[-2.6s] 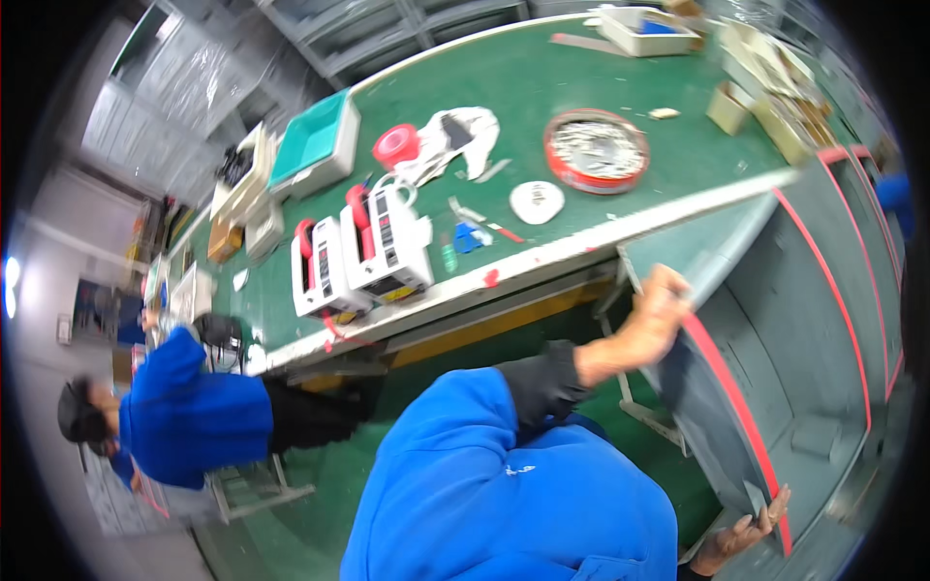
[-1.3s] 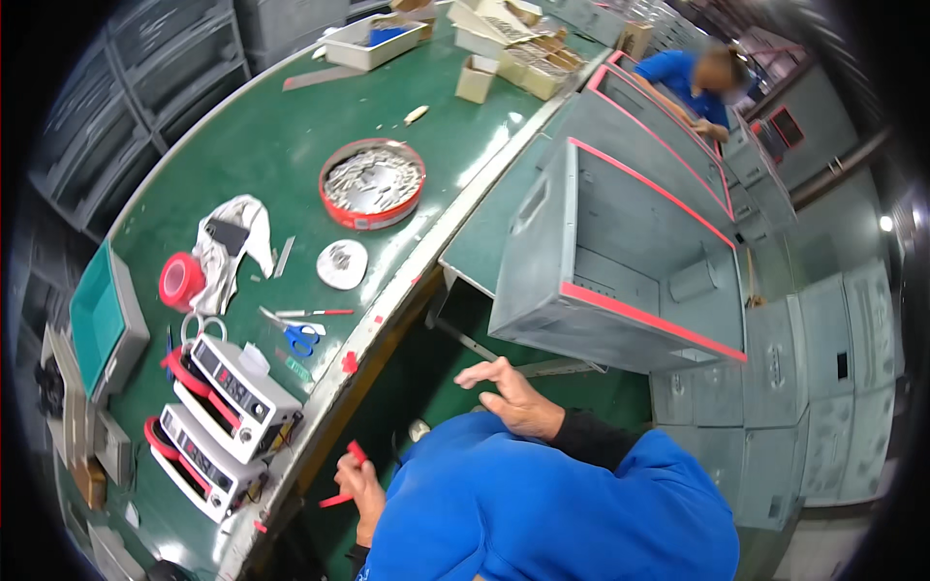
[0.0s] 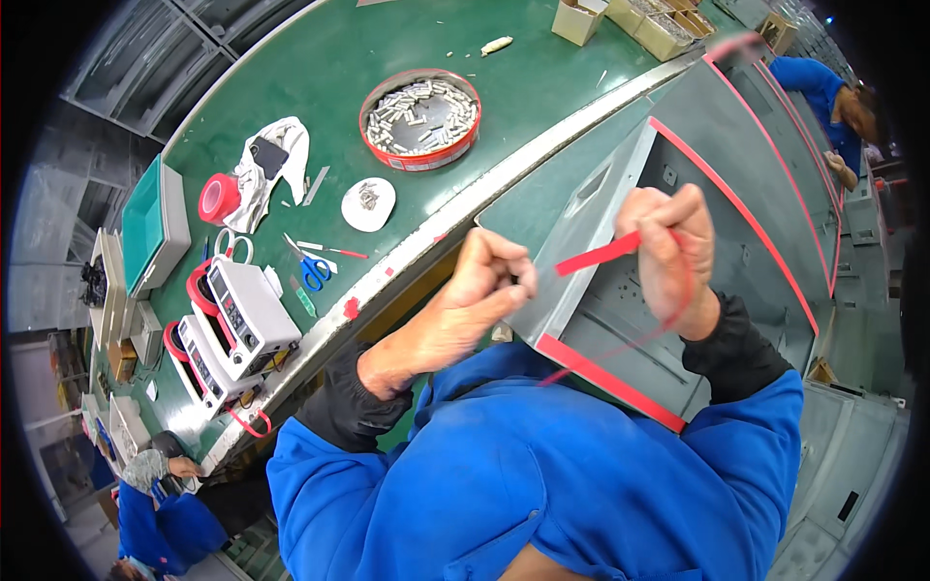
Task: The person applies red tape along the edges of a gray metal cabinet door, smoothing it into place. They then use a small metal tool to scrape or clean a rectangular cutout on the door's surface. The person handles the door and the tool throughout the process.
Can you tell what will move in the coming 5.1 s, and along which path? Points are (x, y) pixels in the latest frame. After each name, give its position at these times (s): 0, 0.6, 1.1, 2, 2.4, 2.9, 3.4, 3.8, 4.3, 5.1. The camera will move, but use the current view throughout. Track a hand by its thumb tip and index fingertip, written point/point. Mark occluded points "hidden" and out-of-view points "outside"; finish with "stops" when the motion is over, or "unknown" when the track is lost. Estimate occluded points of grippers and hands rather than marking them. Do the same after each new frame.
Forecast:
red tape strip: (668, 254) (622, 302) (647, 295) (618, 287) (620, 288) (619, 274) (612, 218) (618, 220) (608, 221) (607, 230)
left hand: (525, 291)/(521, 264) (556, 330)/(550, 312) (513, 312)/(507, 295) (544, 364)/(540, 335) (552, 369)/(547, 332) (555, 358)/(545, 331) (549, 358)/(543, 334) (547, 358)/(540, 333) stops
right hand: (644, 221)/(659, 228) (610, 287)/(629, 279) (601, 307)/(622, 285) (585, 308)/(595, 297) (585, 310)/(592, 297) (605, 273)/(612, 270) (659, 151)/(653, 142) (697, 114)/(700, 121) (664, 122)/(670, 130) (662, 126)/(668, 130)

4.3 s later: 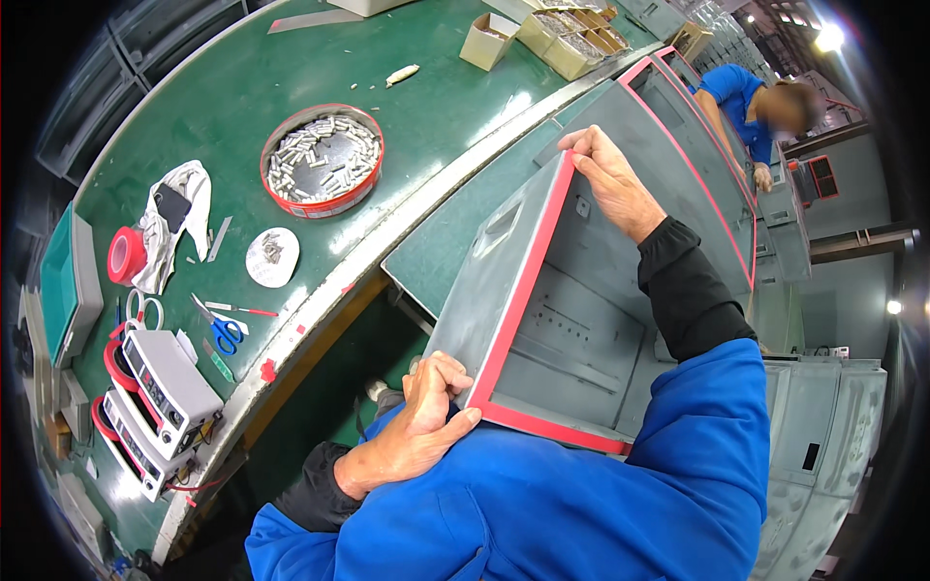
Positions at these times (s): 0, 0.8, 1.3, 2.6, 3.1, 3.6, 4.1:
red tape strip: (193, 488) (193, 488) (193, 488) (193, 479) (309, 470) outside (727, 536)
left hand: (476, 414)/(465, 388) (474, 417)/(466, 387) (476, 400)/(458, 383) (195, 480)/(192, 487) (330, 465)/(325, 451) (593, 513)/(632, 517) (660, 509)/(668, 511)
right hand: (576, 153)/(583, 160) (574, 157)/(580, 160) (580, 214)/(572, 191) (539, 496)/(529, 495) (462, 512)/(448, 484) (578, 524)/(567, 523) (696, 521)/(699, 491)

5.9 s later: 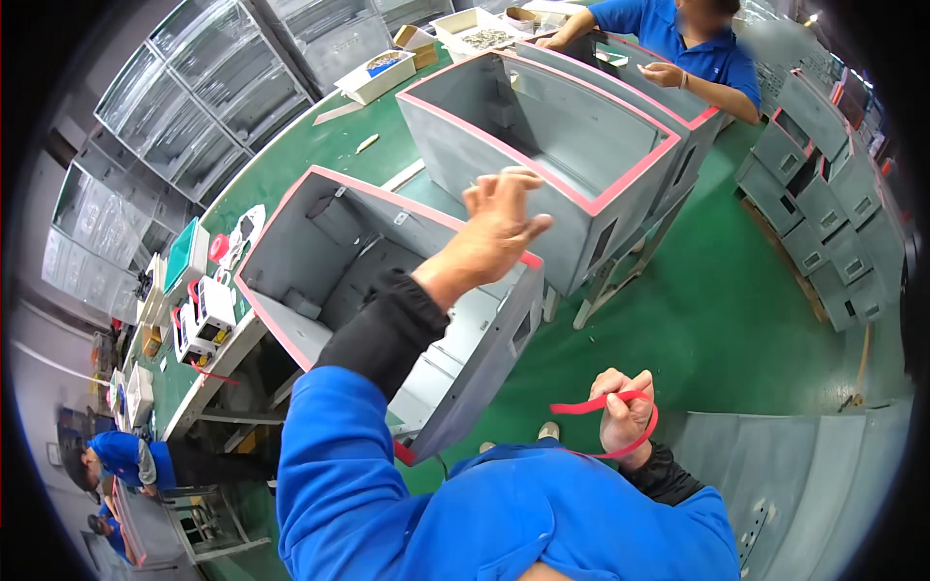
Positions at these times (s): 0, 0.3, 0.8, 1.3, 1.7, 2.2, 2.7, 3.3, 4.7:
red tape strip: (639, 399) (649, 389) (622, 372) (495, 410) (469, 480) (492, 407) stops
left hand: (551, 225)/(536, 192) (585, 250)/(564, 227) (546, 358)/(538, 333) (437, 461)/(426, 451) (406, 469)/(396, 450) (431, 466)/(414, 444) (428, 457)/(405, 449) (432, 458)/(408, 446) (436, 454)/(399, 446)
right hand: (608, 396)/(623, 393) (623, 389)/(636, 388) (589, 373)/(605, 366) (475, 398)/(487, 398) (442, 457)/(443, 465) (466, 403)/(472, 404) stops

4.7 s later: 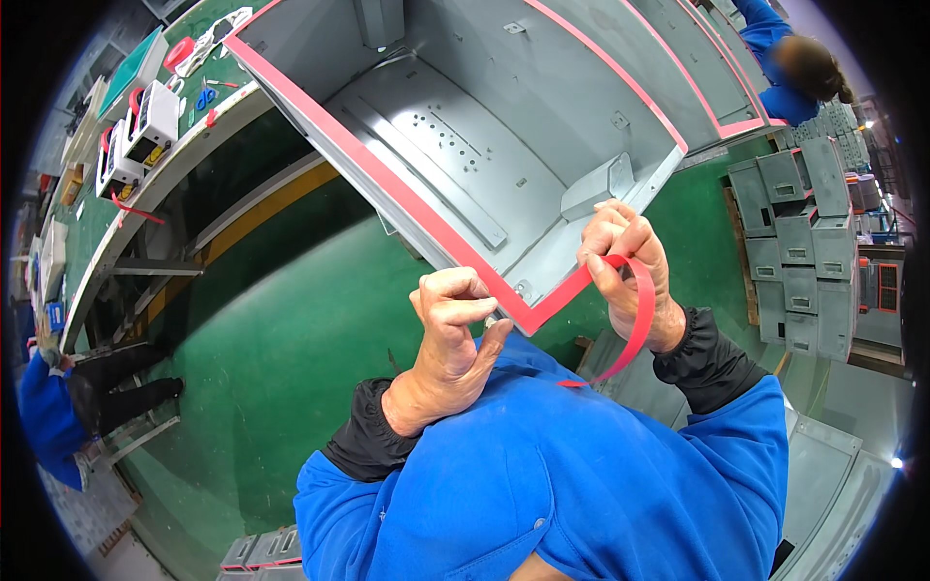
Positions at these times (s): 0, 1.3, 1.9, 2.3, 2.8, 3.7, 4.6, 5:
red tape strip: (635, 270) (629, 259) (629, 218) stops
left hand: (509, 321)/(492, 303) (523, 323)/(504, 293) (485, 331)/(467, 305) (483, 338)/(463, 310) (487, 337)/(459, 310) (491, 330)/(470, 304) (491, 332)/(467, 307) (488, 335)/(464, 310)
right hand: (589, 256)/(616, 256) (604, 247)/(618, 255) (666, 161)/(663, 156) (655, 163)/(658, 151) (653, 163)/(659, 157) (683, 141)/(695, 134) (685, 137)/(697, 139) (677, 144)/(690, 147)

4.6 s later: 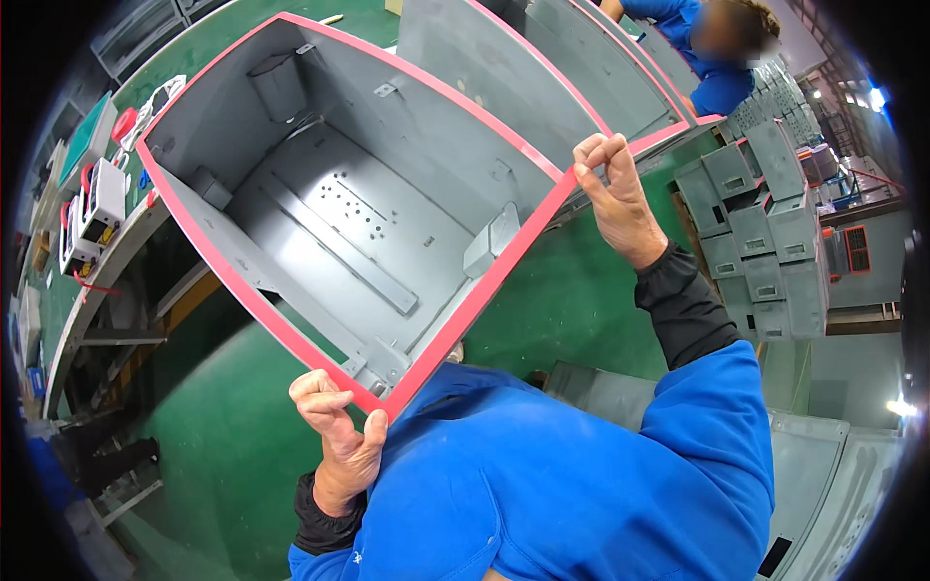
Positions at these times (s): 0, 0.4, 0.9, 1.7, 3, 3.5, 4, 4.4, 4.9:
gray metal cabinet box: (352, 206) (352, 206) (352, 206) (352, 206) (352, 206) (335, 194) (358, 187) (414, 186) (394, 227)
left hand: (382, 410)/(348, 394) (381, 413)/(346, 397) (383, 413)/(346, 397) (382, 413)/(344, 396) (396, 413)/(355, 408) (308, 414)/(278, 409) (240, 357)/(232, 351) (180, 212)/(172, 202) (237, 55)/(250, 59)
right hand: (578, 170)/(592, 169) (572, 179)/(586, 179) (572, 184)/(584, 182) (577, 175)/(577, 171) (442, 446)/(438, 454) (458, 380)/(444, 374) (534, 281)/(537, 265) (463, 373)/(468, 366) (466, 409)/(470, 412)

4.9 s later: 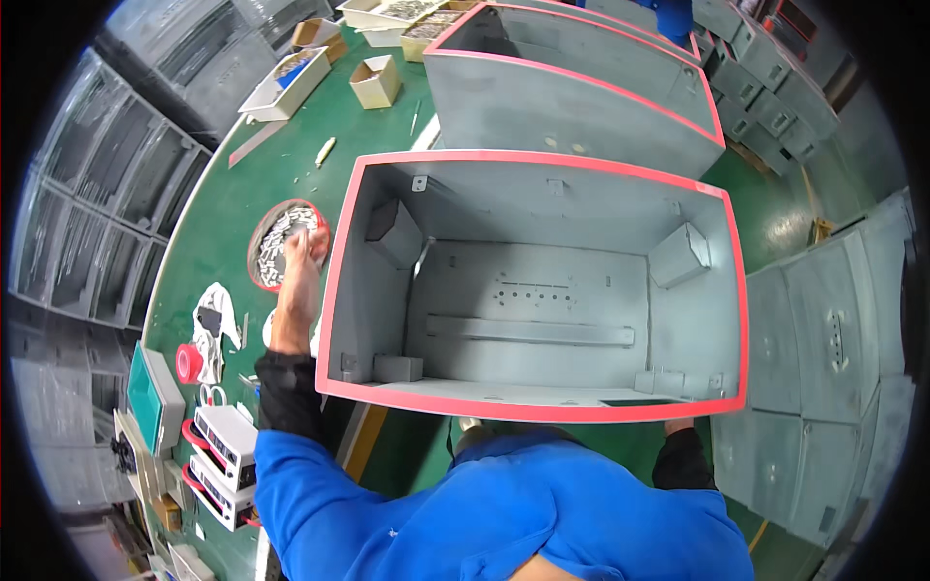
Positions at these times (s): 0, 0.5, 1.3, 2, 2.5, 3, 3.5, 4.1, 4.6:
gray metal cabinet box: (530, 288) (521, 293) (490, 335) (547, 339) (567, 308) (584, 267) stops
left hand: (300, 236)/(312, 231) (354, 164)/(378, 165) (306, 466)/(313, 420) (485, 542)/(483, 517) (538, 432)/(509, 417) (505, 401)/(478, 379) (582, 321)/(541, 306) (606, 290)/(580, 256) (544, 237)/(513, 199)
right hand: (678, 380)/(680, 380) (718, 393)/(728, 383) (620, 226)/(626, 222) (721, 378)/(701, 365) (716, 280)/(707, 274) (662, 252)/(674, 238) (616, 398)/(612, 389) (613, 406)/(621, 392) (598, 384)/(613, 366)

